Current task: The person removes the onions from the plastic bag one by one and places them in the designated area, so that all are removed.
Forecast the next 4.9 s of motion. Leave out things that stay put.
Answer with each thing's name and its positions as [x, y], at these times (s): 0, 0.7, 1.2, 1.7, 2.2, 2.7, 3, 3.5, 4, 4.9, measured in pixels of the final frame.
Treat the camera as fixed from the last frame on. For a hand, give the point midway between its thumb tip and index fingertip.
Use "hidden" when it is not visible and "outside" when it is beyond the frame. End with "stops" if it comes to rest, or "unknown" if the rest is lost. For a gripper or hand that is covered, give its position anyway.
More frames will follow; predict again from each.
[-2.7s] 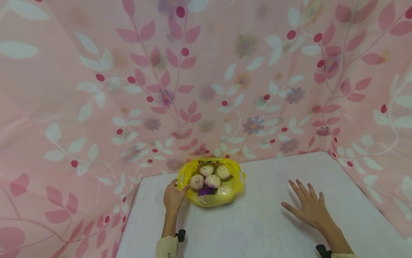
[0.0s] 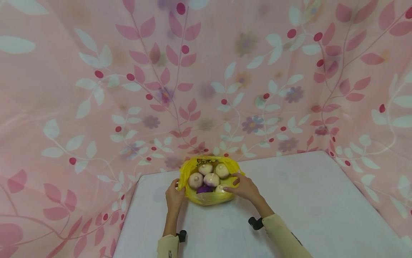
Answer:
white onion: [221, 191] [222, 190] [223, 191] [222, 191] [222, 190] [222, 183] [223, 182] [232, 179] [245, 176] [259, 172]
right hand: [227, 184] [224, 186] [223, 190] [220, 194] [220, 191] [221, 184] [223, 182] [232, 177] [246, 173] [260, 170]

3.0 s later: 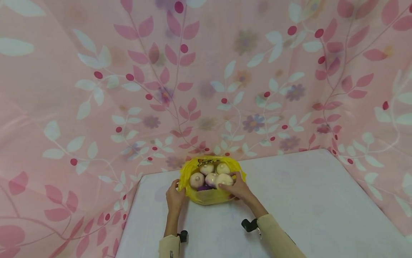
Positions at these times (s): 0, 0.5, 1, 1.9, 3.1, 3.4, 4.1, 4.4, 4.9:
white onion: [224, 181] [233, 178] [246, 175] [260, 171] [264, 171] stops
right hand: [224, 181] [233, 176] [247, 172] [262, 169] [266, 170] [267, 171] [268, 165] [263, 165] [250, 166]

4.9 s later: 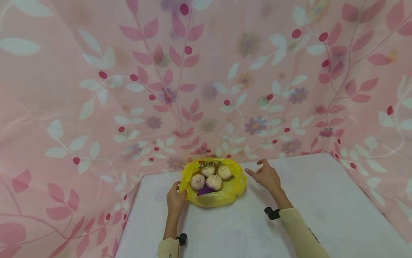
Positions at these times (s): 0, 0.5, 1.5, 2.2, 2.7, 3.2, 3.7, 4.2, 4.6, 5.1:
purple onion: [205, 192] [205, 192] [205, 192] [205, 192] [204, 192] [204, 192] [203, 193] [205, 188] [214, 181] [223, 176]
right hand: [252, 168] [238, 172] [218, 181] [209, 189] [204, 193] [201, 192] [200, 193] [202, 187] [211, 179] [221, 174]

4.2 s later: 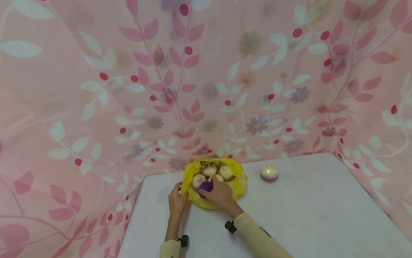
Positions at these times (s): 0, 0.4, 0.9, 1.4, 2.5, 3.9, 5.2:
purple onion: [207, 188] [215, 182] [224, 177] [235, 174] [261, 168] [287, 168] [288, 174]
right hand: [204, 188] [213, 180] [222, 174] [233, 171] [259, 166] [286, 164] [288, 171]

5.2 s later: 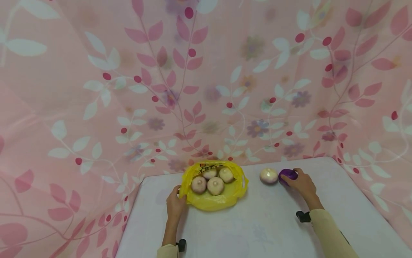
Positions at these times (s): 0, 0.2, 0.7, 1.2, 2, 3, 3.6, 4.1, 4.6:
right hand: [289, 174] [289, 174] [290, 174] [291, 171] [276, 171] [258, 174] [245, 176] [232, 179] [223, 181]

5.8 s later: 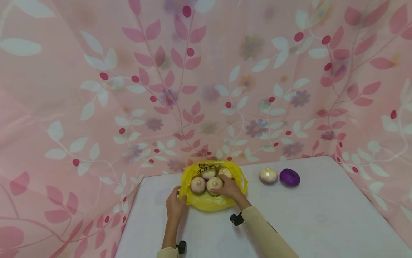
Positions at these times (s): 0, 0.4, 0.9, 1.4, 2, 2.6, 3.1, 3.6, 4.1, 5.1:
white onion with pink tinge: [215, 186] [215, 186] [215, 187] [216, 187] [217, 183] [226, 178] [237, 176] [248, 173] [264, 174] [288, 170]
right hand: [214, 184] [213, 183] [213, 183] [213, 183] [214, 180] [223, 176] [234, 172] [247, 170] [263, 170] [289, 165]

